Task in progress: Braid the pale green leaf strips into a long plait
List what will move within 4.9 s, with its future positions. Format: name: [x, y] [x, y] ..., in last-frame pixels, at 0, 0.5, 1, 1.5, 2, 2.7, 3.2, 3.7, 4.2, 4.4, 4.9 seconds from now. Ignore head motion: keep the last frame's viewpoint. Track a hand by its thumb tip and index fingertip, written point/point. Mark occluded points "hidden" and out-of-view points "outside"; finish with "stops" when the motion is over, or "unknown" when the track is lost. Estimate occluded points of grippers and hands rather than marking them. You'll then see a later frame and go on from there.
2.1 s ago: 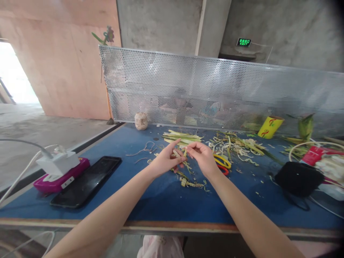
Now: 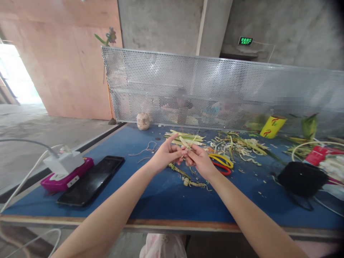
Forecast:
pale green leaf strip plait: [187, 150] [187, 153] [185, 152] [185, 155] [185, 155] [184, 153] [184, 153] [183, 156] [182, 151] [184, 152] [187, 152]
left hand: [188, 152]/[180, 135] [186, 153]/[175, 135] [188, 152]/[175, 131] [185, 153]/[174, 132] [189, 155]/[180, 135] [182, 147]/[171, 133] [183, 150]/[173, 129] [183, 150]/[176, 128] [179, 145]/[167, 125] [183, 147]/[167, 128] [188, 155]/[181, 133]
right hand: [186, 149]/[184, 151] [189, 145]/[185, 141] [185, 151]/[184, 138] [188, 153]/[182, 144] [186, 151]/[184, 154] [191, 145]/[187, 146] [182, 152]/[178, 153] [183, 156]/[185, 166] [181, 152]/[183, 163] [183, 152]/[184, 159] [185, 149]/[186, 154]

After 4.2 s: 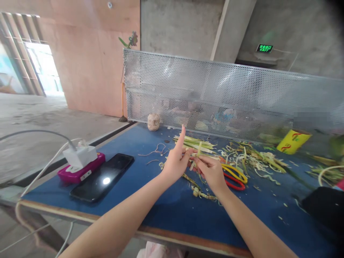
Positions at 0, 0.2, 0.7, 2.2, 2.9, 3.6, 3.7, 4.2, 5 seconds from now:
pale green leaf strip plait: [195, 157] [197, 158] [200, 159] [200, 160] [199, 163] [198, 160] [199, 160] [196, 160] [195, 160]
left hand: [193, 151]/[181, 128] [197, 153]/[180, 132] [202, 163]/[195, 138] [202, 161]/[191, 137] [202, 162]/[186, 140] [204, 162]/[197, 145] [205, 162]/[197, 146] [199, 158]/[189, 142] [195, 155]/[183, 144]
right hand: [194, 158]/[195, 170] [196, 159]/[196, 166] [199, 156]/[199, 160] [204, 155]/[205, 149] [199, 159]/[200, 161] [203, 155]/[203, 159] [203, 155]/[204, 159] [201, 159]/[196, 153] [191, 164]/[185, 162]

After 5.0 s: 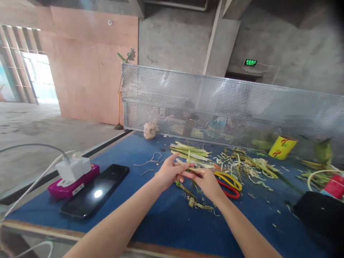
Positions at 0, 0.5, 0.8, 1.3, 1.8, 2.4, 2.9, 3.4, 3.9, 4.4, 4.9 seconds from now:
left hand: [190, 165]/[179, 153] [187, 162]/[183, 158] [194, 169]/[181, 152] [192, 164]/[182, 148] [186, 169]/[185, 149] [196, 169]/[184, 148] [194, 167]/[176, 149] [193, 164]/[180, 152] [194, 165]/[185, 152] [193, 164]/[187, 154] [193, 165]/[187, 150]
right hand: [187, 173]/[181, 172] [187, 169]/[185, 176] [187, 172]/[186, 180] [193, 164]/[191, 171] [196, 164]/[193, 167] [194, 165]/[194, 173] [192, 166]/[190, 171] [191, 169]/[191, 173] [190, 170]/[190, 174] [191, 169]/[191, 175] [192, 167]/[189, 169]

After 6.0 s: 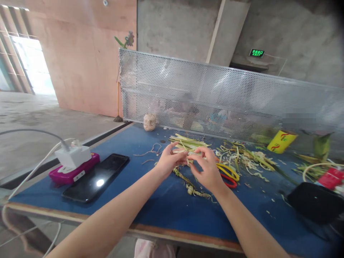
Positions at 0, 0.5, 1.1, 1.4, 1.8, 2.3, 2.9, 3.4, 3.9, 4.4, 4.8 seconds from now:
pale green leaf strip plait: [189, 158] [189, 157] [189, 157] [190, 158] [189, 159] [190, 160] [191, 159] [191, 158] [190, 160] [193, 164] [191, 163]
left hand: [189, 153]/[180, 142] [191, 157]/[181, 143] [189, 158]/[178, 138] [188, 156]/[179, 137] [189, 157]/[177, 143] [190, 158]/[176, 145] [193, 162]/[184, 145] [192, 159]/[182, 145] [193, 162]/[182, 148] [196, 162]/[186, 146] [194, 161]/[186, 147]
right hand: [193, 163]/[189, 159] [195, 158]/[191, 159] [191, 158]/[191, 159] [191, 157]/[192, 157] [191, 159]/[191, 154] [191, 160]/[192, 166] [192, 159]/[195, 160] [195, 159]/[194, 162] [194, 161]/[191, 163] [194, 161]/[188, 157] [195, 160]/[189, 158]

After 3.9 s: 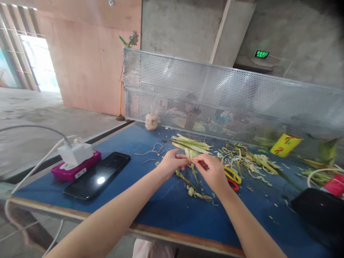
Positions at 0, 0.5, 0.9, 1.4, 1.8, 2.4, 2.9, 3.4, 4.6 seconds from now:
left hand: [194, 163]/[183, 148] [197, 163]/[187, 146] [196, 161]/[188, 147] [194, 162]/[186, 146] [194, 164]/[188, 147] [192, 168]/[188, 147] [192, 162]/[185, 137] [190, 162]/[188, 136] [196, 159]/[187, 134]
right hand: [195, 162]/[193, 163] [195, 161]/[190, 157] [197, 161]/[191, 158] [195, 163]/[194, 164] [194, 166]/[192, 167] [198, 164]/[196, 166] [200, 159]/[197, 161] [197, 159]/[197, 153] [201, 157]/[200, 155]

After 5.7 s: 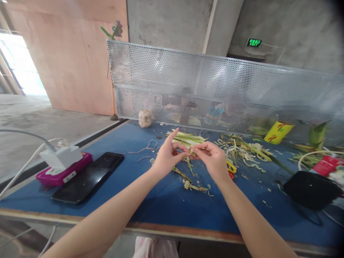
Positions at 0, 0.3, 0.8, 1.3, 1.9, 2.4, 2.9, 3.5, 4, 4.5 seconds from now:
right hand: [194, 149]/[195, 149] [194, 151]/[194, 150] [192, 150]/[192, 147] [194, 149]/[194, 147] [194, 151]/[196, 151] [194, 151]/[193, 145] [192, 152]/[194, 139] [191, 150]/[196, 141] [194, 149]/[194, 147] [195, 151]/[197, 151]

